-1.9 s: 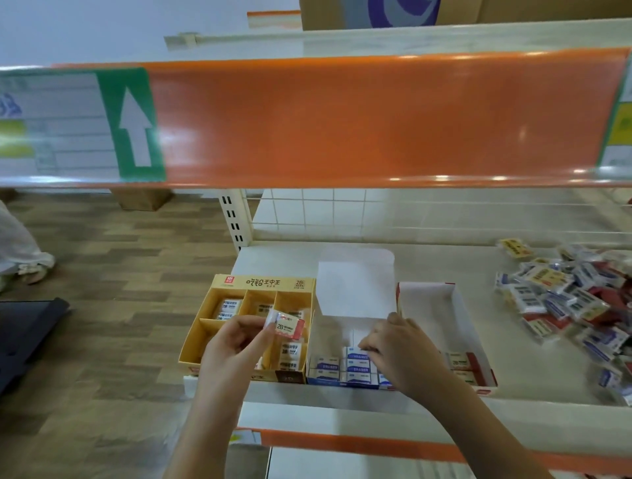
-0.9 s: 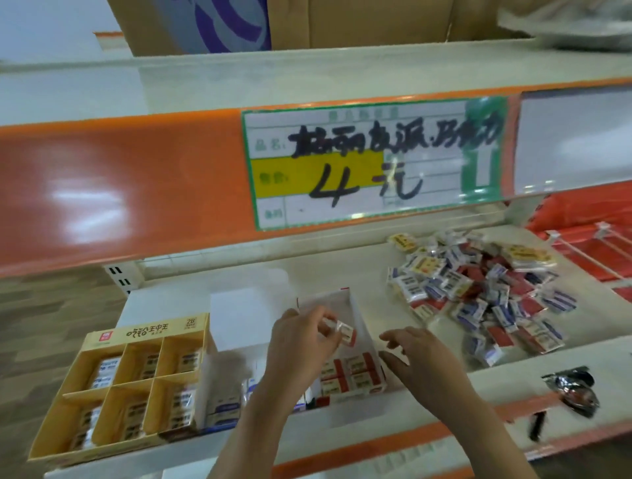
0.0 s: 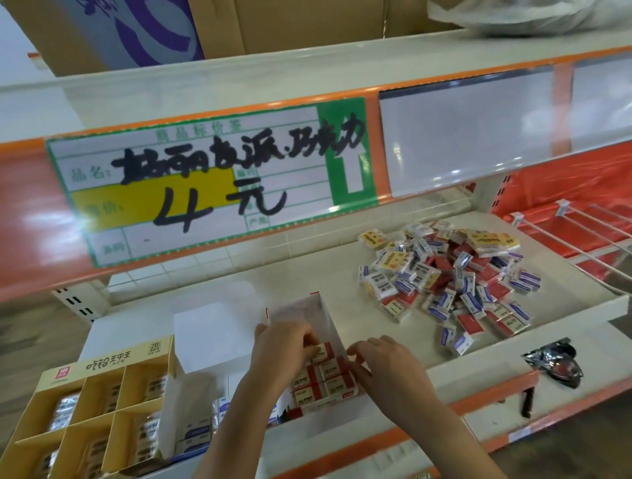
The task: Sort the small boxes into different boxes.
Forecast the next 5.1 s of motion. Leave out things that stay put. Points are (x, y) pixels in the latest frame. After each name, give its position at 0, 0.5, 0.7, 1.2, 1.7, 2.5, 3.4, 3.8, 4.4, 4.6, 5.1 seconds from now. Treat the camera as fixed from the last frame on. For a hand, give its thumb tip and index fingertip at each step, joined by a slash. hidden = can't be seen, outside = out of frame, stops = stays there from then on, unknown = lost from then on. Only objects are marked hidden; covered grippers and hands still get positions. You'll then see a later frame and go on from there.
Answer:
red and white eraser box: hidden hidden hidden hidden hidden hidden hidden hidden (469, 304) (468, 314) (496, 334)
red and white eraser box: hidden hidden hidden hidden hidden hidden hidden hidden (504, 301) (507, 306) (545, 317)
left hand: (322, 335)/(320, 333) (332, 335)/(328, 332) (333, 320)/(329, 316) (431, 273)/(427, 262) (448, 265)/(441, 262) (450, 267)/(449, 253) (446, 261)/(445, 259) (455, 269)/(450, 257) (465, 299)/(465, 294) (469, 305)/(469, 301) (494, 318)/(500, 321)
right hand: (340, 349)/(338, 339) (342, 350)/(340, 343) (351, 346)/(349, 333) (474, 294)/(468, 289) (492, 281)/(482, 266) (494, 279)/(481, 259) (489, 286)/(488, 260) (497, 279)/(496, 262) (497, 311)/(495, 293) (503, 318)/(499, 301) (549, 330)/(537, 307)

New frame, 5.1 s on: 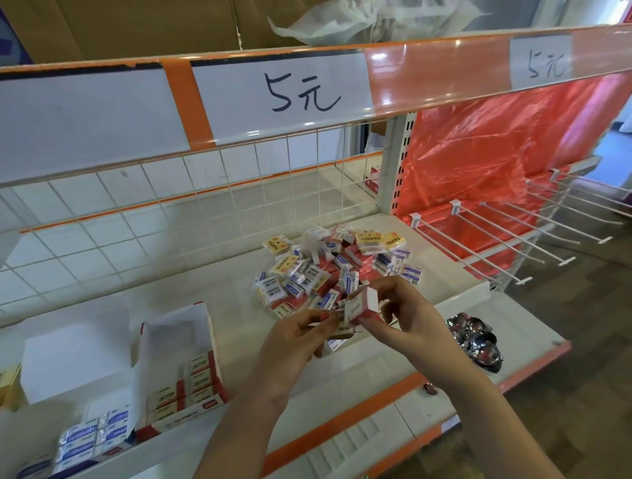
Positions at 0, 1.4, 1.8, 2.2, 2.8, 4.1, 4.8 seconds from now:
red and white eraser box: (339, 326) (306, 312) (324, 327) (307, 331) (183, 367) (67, 389) (77, 381)
red and white eraser box: (361, 305) (352, 322) (359, 323) (344, 338) (252, 343) (168, 376) (165, 375)
left hand: (336, 311)/(344, 314) (311, 318)/(320, 302) (326, 332)/(325, 317) (308, 333)/(314, 315) (199, 353)/(201, 353) (94, 368)/(96, 368) (100, 364)/(102, 361)
right hand: (360, 317)/(359, 296) (358, 337)/(355, 306) (364, 334)/(360, 305) (346, 339)/(344, 329) (251, 336)/(254, 334) (159, 360)/(167, 357) (159, 365)/(156, 356)

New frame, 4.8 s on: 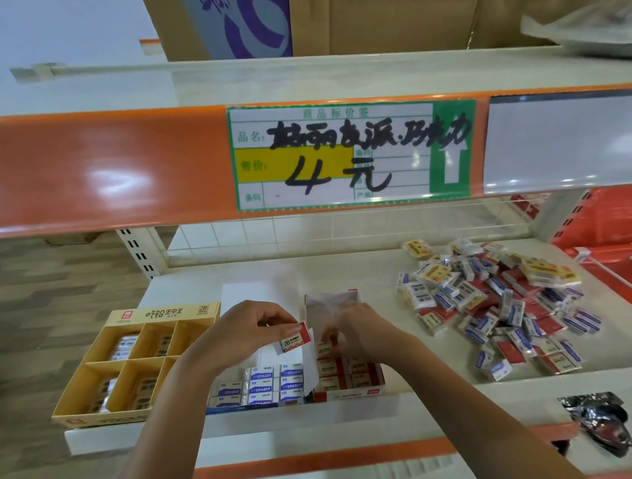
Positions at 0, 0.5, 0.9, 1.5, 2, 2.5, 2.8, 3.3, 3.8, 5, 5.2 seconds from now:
red and white eraser box: (292, 338) (298, 337) (331, 314) (351, 328) stops
red and white eraser box: hidden hidden hidden hidden hidden hidden hidden hidden hidden (557, 323) (577, 319)
left hand: (297, 326)/(300, 324) (302, 324)/(306, 320) (336, 306)/(333, 301) (355, 318)/(352, 320) (351, 316)/(350, 317) (353, 320)/(339, 321) (354, 322)/(342, 321) (405, 281)/(396, 279) (505, 288)/(495, 291) (533, 290)/(511, 284) (528, 287)/(512, 278)
right hand: (325, 338)/(318, 329) (323, 341)/(318, 334) (356, 320)/(349, 307) (370, 349)/(371, 335) (373, 350)/(371, 337) (373, 350)/(373, 340) (372, 349)/(373, 341) (440, 306)/(439, 295) (552, 320)/(557, 313) (542, 321)/(562, 318) (559, 318)/(577, 316)

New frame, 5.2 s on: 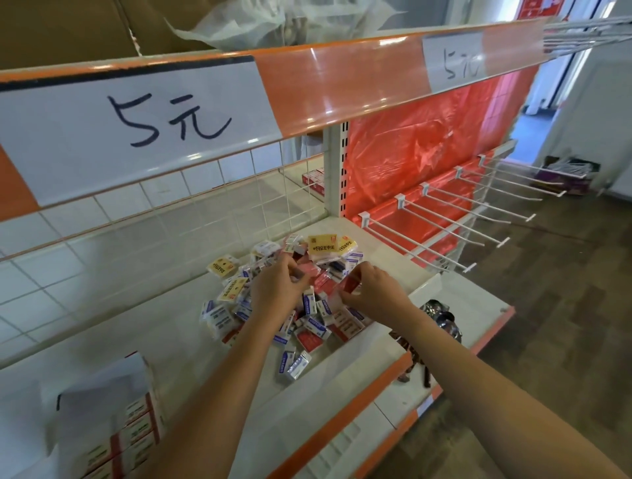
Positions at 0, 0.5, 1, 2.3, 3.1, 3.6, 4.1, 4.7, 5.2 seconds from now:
red and white eraser box: (307, 268) (300, 312) (294, 349) (291, 373) (289, 381) (299, 392) (282, 357) (280, 372) (183, 421)
red and white eraser box: (350, 283) (334, 305) (325, 344) (315, 362) (311, 357) (317, 347) (316, 351) (300, 349) (210, 367)
left hand: (310, 270)/(298, 266) (300, 319)/(287, 313) (289, 355)/(288, 337) (284, 369)/(284, 370) (283, 369)/(282, 372) (290, 379)/(296, 379) (274, 360)/(283, 356) (287, 368)/(286, 359) (173, 397)/(181, 399)
right hand: (336, 289)/(350, 280) (327, 322)/(330, 286) (320, 357)/(314, 320) (311, 365)/(307, 352) (313, 351)/(308, 360) (314, 354)/(311, 346) (311, 353)/(310, 332) (297, 352)/(298, 337) (217, 375)/(213, 356)

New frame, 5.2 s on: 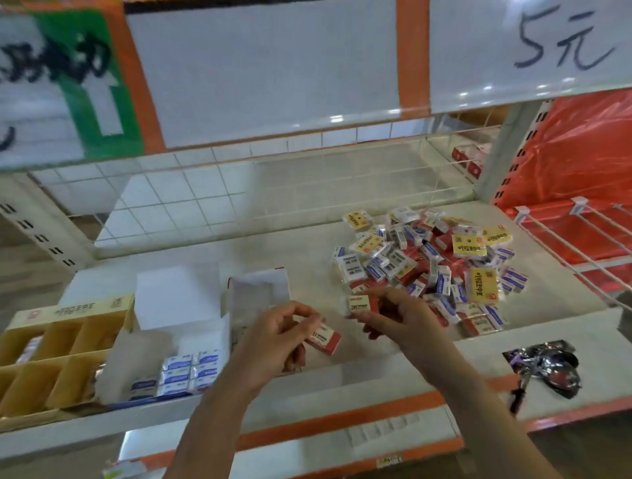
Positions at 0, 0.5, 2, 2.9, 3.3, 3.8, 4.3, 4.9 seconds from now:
red and white eraser box: (322, 338) (233, 346) (206, 346) (209, 345) (211, 335) (260, 289) (272, 295) (278, 295)
red and white eraser box: (361, 304) (266, 300) (245, 316) stops
left hand: (318, 316)/(323, 320) (227, 328)/(229, 334) (201, 343)/(204, 336) (202, 344)/(206, 337) (204, 327)/(208, 321) (259, 286)/(260, 279) (273, 289)/(274, 289) (274, 287)/(277, 286)
right hand: (357, 314)/(355, 296) (263, 305)/(268, 291) (242, 307)/(243, 299) (245, 312)/(244, 302) (247, 307)/(245, 303) (285, 298)/(287, 280) (287, 320)/(294, 312) (288, 323)/(295, 314)

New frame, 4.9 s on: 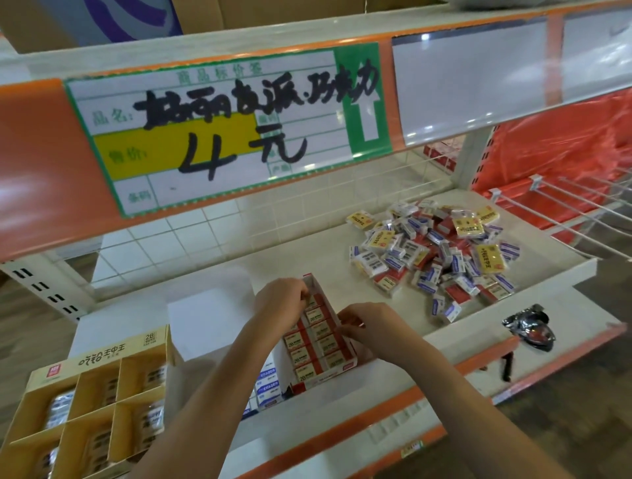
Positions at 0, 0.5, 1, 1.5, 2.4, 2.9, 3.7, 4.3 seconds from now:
yellow and white wrapped eraser pack: (413, 254) (413, 254) (413, 254) (413, 254) (415, 253) (418, 257) (421, 259) (383, 300)
yellow and white wrapped eraser pack: (490, 258) (490, 258) (490, 258) (490, 258) (485, 251) (509, 250) (472, 260) (422, 295)
left hand: (307, 293)/(307, 292) (312, 278)/(311, 271) (400, 265)/(394, 255) (425, 254)/(415, 247) (420, 260)/(405, 235) (427, 268)/(408, 244) (425, 253)/(413, 265) (380, 295)/(381, 306)
right hand: (336, 322)/(335, 314) (348, 295)/(350, 285) (461, 258)/(458, 255) (503, 264)/(499, 253) (491, 256)/(479, 241) (503, 257)/(508, 261) (479, 262)/(468, 262) (419, 291)/(438, 301)

